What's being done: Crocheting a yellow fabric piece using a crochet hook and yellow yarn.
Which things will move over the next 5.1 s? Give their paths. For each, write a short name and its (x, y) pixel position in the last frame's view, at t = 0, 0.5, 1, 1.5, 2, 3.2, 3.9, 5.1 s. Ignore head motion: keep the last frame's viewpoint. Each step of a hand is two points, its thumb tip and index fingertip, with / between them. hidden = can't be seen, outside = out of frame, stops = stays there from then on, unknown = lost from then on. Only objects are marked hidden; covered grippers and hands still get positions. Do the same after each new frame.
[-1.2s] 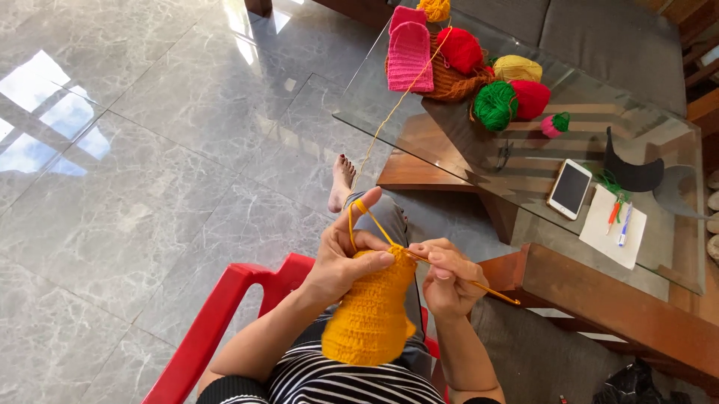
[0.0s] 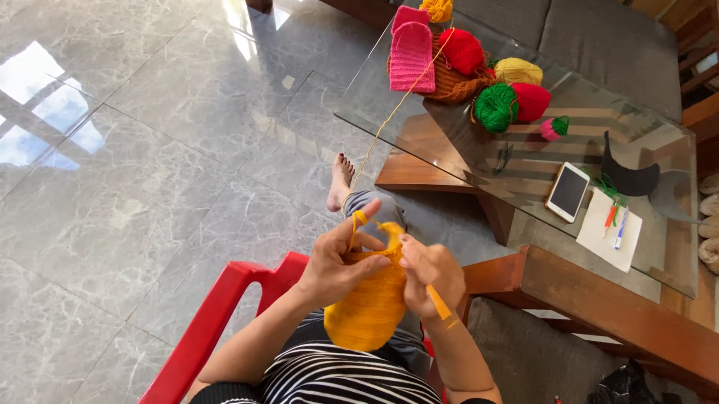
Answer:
yellow crocheted fabric piece: (366, 305) (365, 310) (356, 304) (361, 322) (359, 318) (366, 302) (359, 313) (359, 319)
orange crochet hook: (429, 290) (448, 247) (450, 280) (439, 295) (425, 305) (451, 272) (413, 284) (460, 280)
left hand: (389, 265)/(376, 202) (393, 269)/(392, 212) (380, 260)/(383, 220) (399, 277)/(394, 209) (396, 275)/(389, 218) (389, 276)/(391, 223) (394, 261)/(361, 194) (391, 275)/(364, 191)
right hand: (403, 258)/(403, 256) (452, 246)/(434, 249) (421, 269)/(413, 264) (412, 280)/(409, 272) (397, 281)/(400, 273) (422, 262)/(413, 260) (396, 267)/(395, 258) (449, 275)/(428, 268)

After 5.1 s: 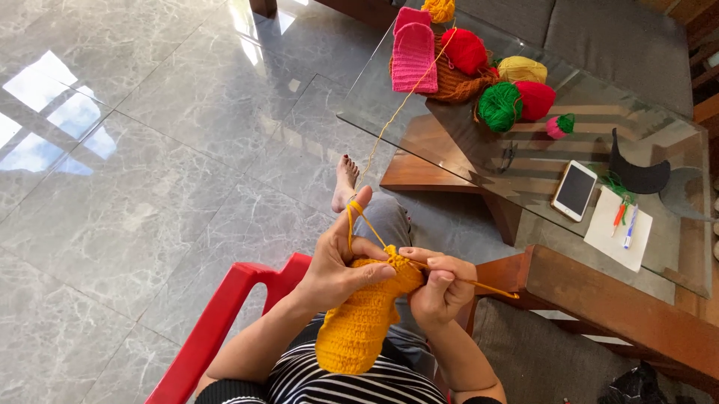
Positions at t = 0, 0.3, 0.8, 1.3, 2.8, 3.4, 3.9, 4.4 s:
yellow crocheted fabric piece: (359, 318) (357, 315) (355, 326) (362, 324) (312, 301) (287, 284) (268, 290) (289, 282)
orange crochet hook: (461, 278) (461, 281) (458, 281) (450, 287) (382, 242) (392, 240) (371, 224) (367, 229)
left hand: (391, 273)/(364, 191) (392, 269)/(378, 194) (392, 284)/(401, 212) (397, 277)/(392, 207) (341, 244)/(342, 204) (324, 243)/(331, 202) (314, 258)/(335, 229) (331, 241)/(336, 198)
right hand: (449, 274)/(429, 267) (449, 276)/(434, 269) (447, 281)/(432, 274) (429, 277)/(421, 267) (385, 239)/(372, 236) (392, 237)/(379, 235) (379, 220)/(365, 230) (355, 224)/(346, 227)

